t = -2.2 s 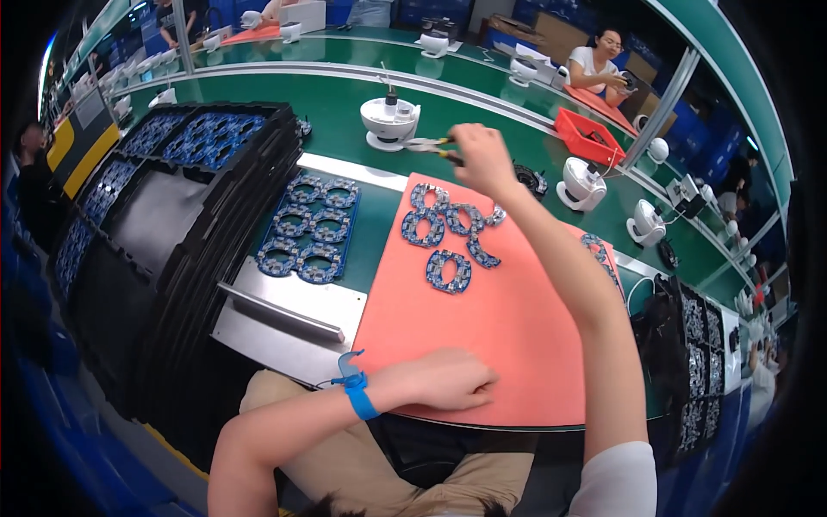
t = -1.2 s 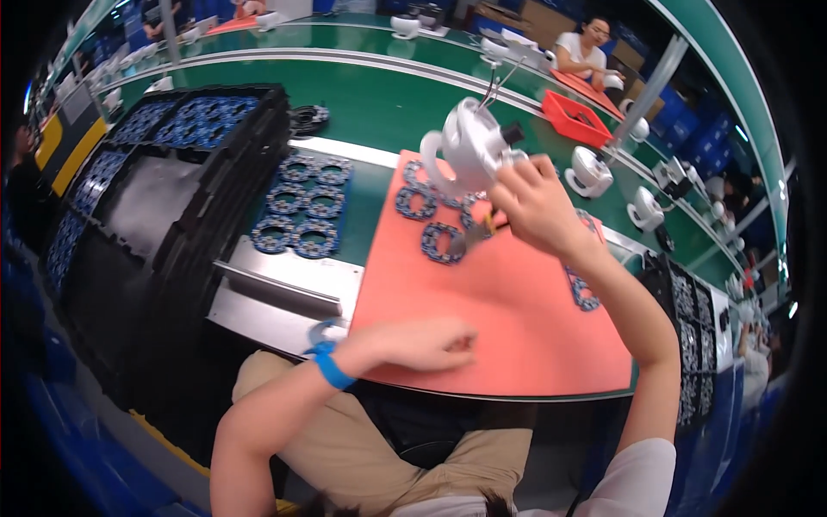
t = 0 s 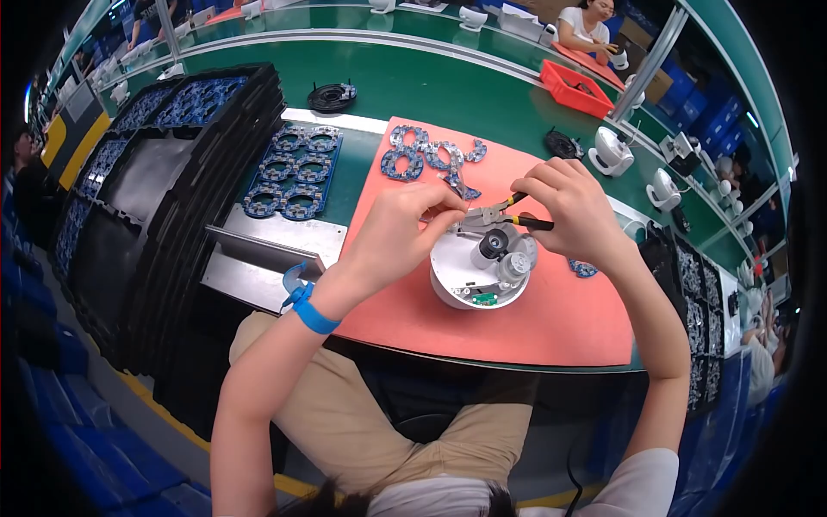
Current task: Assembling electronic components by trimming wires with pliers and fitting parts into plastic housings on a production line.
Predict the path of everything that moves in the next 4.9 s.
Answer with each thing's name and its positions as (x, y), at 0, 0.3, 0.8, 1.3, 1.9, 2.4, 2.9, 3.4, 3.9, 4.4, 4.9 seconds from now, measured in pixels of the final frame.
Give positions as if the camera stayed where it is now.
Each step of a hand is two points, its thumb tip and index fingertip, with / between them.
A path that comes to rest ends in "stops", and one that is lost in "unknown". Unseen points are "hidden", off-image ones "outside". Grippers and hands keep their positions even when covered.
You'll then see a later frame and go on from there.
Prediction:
yellow and black cutting pliers: (507, 215) (501, 218) (503, 217) (470, 344) (476, 303) (539, 131) (500, 129) (472, 143) stops
white camera housing with wires: (481, 265) (469, 264) (461, 262) (525, 262) (547, 250) (568, 102) stops
left hand: (458, 215)/(458, 209) (462, 210)/(463, 207) (456, 199)/(456, 197) (422, 413)/(421, 417) (425, 350)/(429, 357) (469, 396)/(474, 381) (483, 422)/(482, 416) (482, 357)/(496, 346) (459, 304)/(470, 279) (456, 304)/(468, 279) (453, 297)/(465, 279)
right hand: (532, 226)/(523, 194) (530, 229)/(520, 197) (529, 222)/(530, 204) (488, 328)/(489, 307) (499, 291)/(497, 275) (546, 137)/(544, 124) (506, 144)/(509, 125) (479, 158)/(480, 143) stops

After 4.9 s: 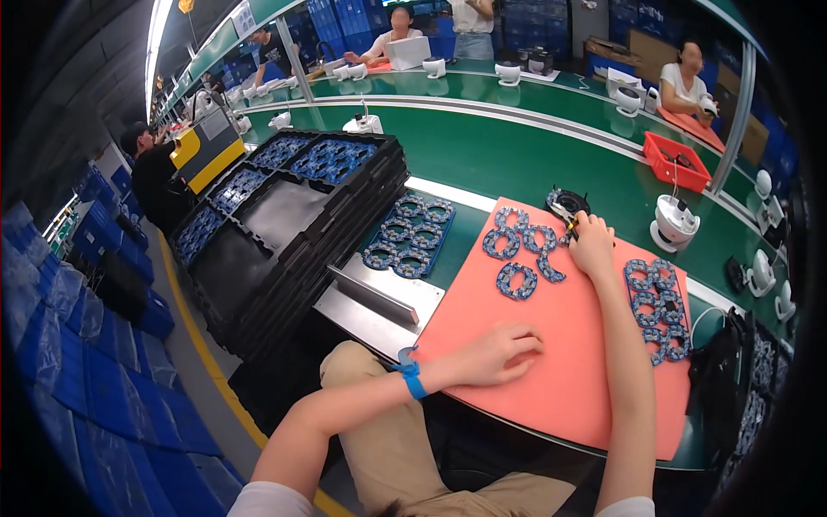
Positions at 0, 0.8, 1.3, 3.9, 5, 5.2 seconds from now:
left hand: (523, 366)/(537, 351) (531, 360)/(538, 347) (530, 360)/(543, 346) (532, 360)/(560, 338) stops

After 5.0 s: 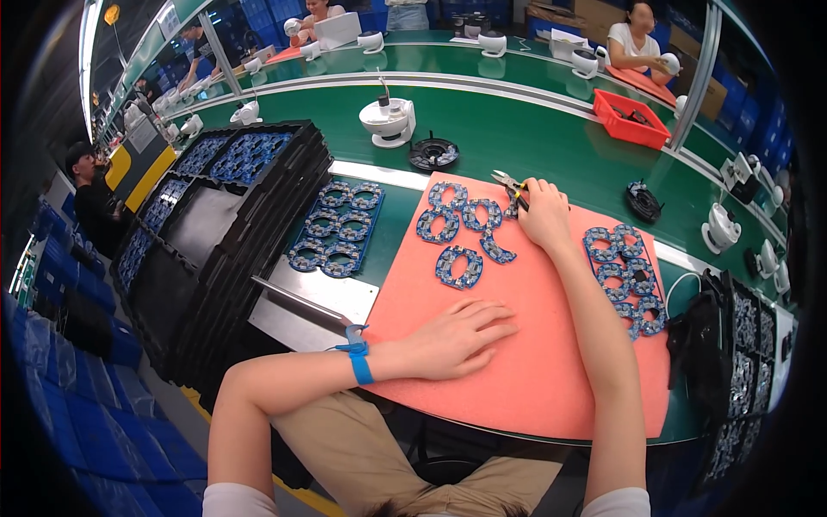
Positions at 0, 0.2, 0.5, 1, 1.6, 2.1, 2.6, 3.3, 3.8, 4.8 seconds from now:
yellow and black cutting pliers: (516, 189) (516, 188) (516, 188) (516, 189) (516, 188) (522, 185) (466, 142) (541, 375) (603, 298) (573, 287)
white camera housing with wires: (386, 121) (386, 121) (386, 121) (386, 121) (386, 121) (386, 121) (419, 132) (515, 329) (523, 385) (527, 360)
left hand: (489, 351)/(517, 324) (489, 351)/(517, 324) (489, 351)/(517, 324) (490, 352)/(517, 324) (490, 353)/(515, 327) (489, 353)/(512, 326) (499, 356)/(523, 329) (432, 320)/(444, 319) (513, 314)/(524, 300) (526, 289)/(525, 280)
right hand: (519, 203)/(526, 188) (519, 203)/(526, 188) (519, 203)/(526, 188) (518, 203)/(527, 188) (522, 204)/(527, 190) (525, 196)/(533, 185) (480, 143)/(473, 130) (550, 361)/(550, 349) (608, 307)/(609, 281) (595, 297)/(593, 280)

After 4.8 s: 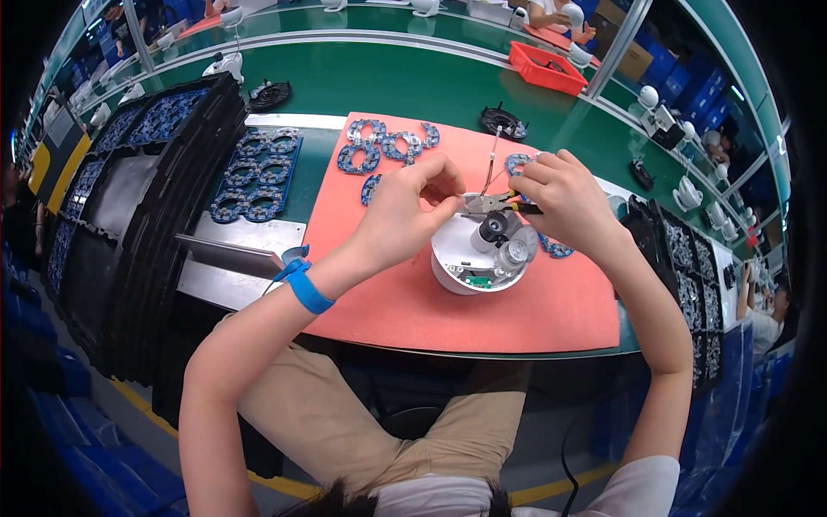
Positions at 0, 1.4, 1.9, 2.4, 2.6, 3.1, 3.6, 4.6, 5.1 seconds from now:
yellow and black cutting pliers: (504, 203) (549, 272) (527, 315) (540, 221) (506, 134) (463, 97) (330, 67) (399, 112) (442, 167)
white camera housing with wires: (481, 248) (476, 246) (480, 249) (488, 178) (470, 101) (460, 87) (555, 116) stops
white camera housing with wires: (225, 67) (225, 67) (225, 67) (225, 67) (225, 67) (225, 67) (225, 67) (331, 79) (428, 223)
left hand: (459, 202)/(456, 193) (414, 359)/(413, 349) (423, 370)/(421, 353) (433, 365)/(432, 346) (435, 365)/(434, 346) (431, 363)/(439, 351) (449, 374)/(448, 368) (446, 364)/(453, 352) (443, 354)/(444, 344)
right hand: (527, 212)/(523, 194) (547, 275)/(538, 245) (529, 293)/(520, 282) (534, 222)/(527, 203) (504, 137)/(501, 121) (465, 102)/(461, 85) (334, 73)/(331, 56) (388, 118)/(367, 95) (532, 246)/(531, 223)

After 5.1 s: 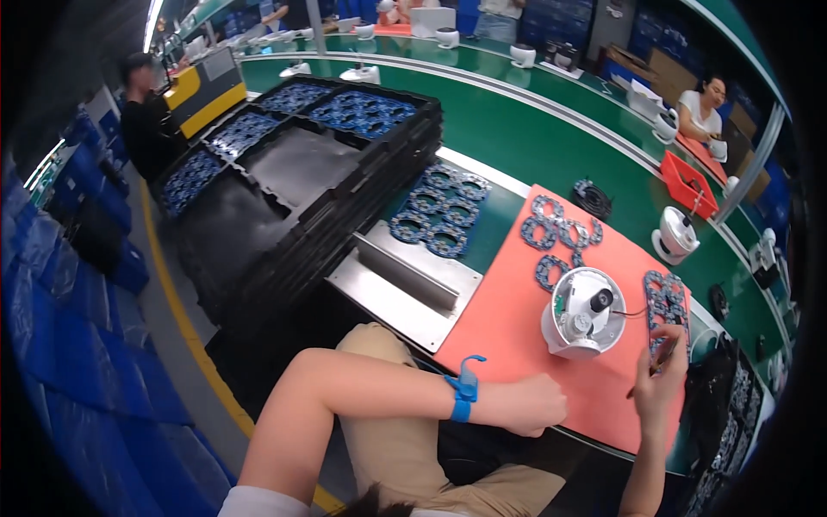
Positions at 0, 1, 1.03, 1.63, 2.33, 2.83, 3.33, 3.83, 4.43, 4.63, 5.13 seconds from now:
yellow and black cutting pliers: (606, 267) (616, 360) (618, 361) (642, 302) (628, 310) (631, 313) (703, 350) (588, 362) (640, 268) (628, 205) (622, 179)
white camera housing with wires: (584, 313) (584, 313) (584, 313) (575, 312) (579, 313) (583, 315) (586, 312) (587, 314) (621, 232) (624, 181) (618, 170)
left hand: (536, 421)/(540, 412) (576, 290)/(573, 283) (579, 283)/(579, 274) (592, 275)/(591, 274) (596, 277)/(593, 277) (596, 275)/(594, 275) (543, 271)/(540, 267) (525, 297)/(525, 293) (518, 305)/(517, 303) (519, 309)/(516, 306) (523, 326)/(530, 315)
right hand: (644, 353)/(651, 335) (603, 400)/(640, 357) (611, 398)/(643, 357) (655, 335)/(661, 303) (651, 333)/(652, 305) (654, 331)/(654, 313) (680, 345)/(693, 335) (600, 365)/(603, 345) (630, 271)/(639, 254) (631, 218)/(635, 202) (613, 183)/(622, 157)

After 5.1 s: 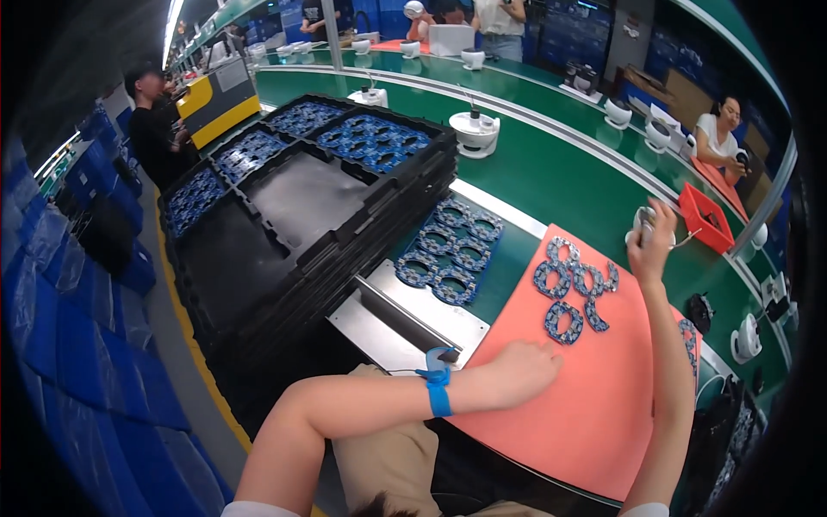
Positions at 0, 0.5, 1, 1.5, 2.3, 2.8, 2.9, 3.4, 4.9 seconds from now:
yellow and black cutting pliers: (647, 222) (487, 151) (524, 159) (619, 395) (631, 346) (620, 347) (618, 347) (658, 368) (569, 185)
white camera housing with wires: (474, 133) (474, 133) (506, 143) (619, 344) (616, 403) (608, 398) (607, 397) (602, 390) (602, 390)
left hand: (531, 376)/(540, 365) (541, 384)/(547, 373) (549, 383)/(555, 371) (541, 349)/(551, 339) (587, 367)/(591, 359) unknown
right hand: (638, 227)/(649, 200) (503, 167)/(501, 150) (531, 171)/(528, 155) (622, 387)/(627, 373) (649, 353)/(654, 337) (639, 356)/(642, 341) (640, 356)/(640, 343) (648, 382)/(658, 361) (573, 201)/(578, 181)

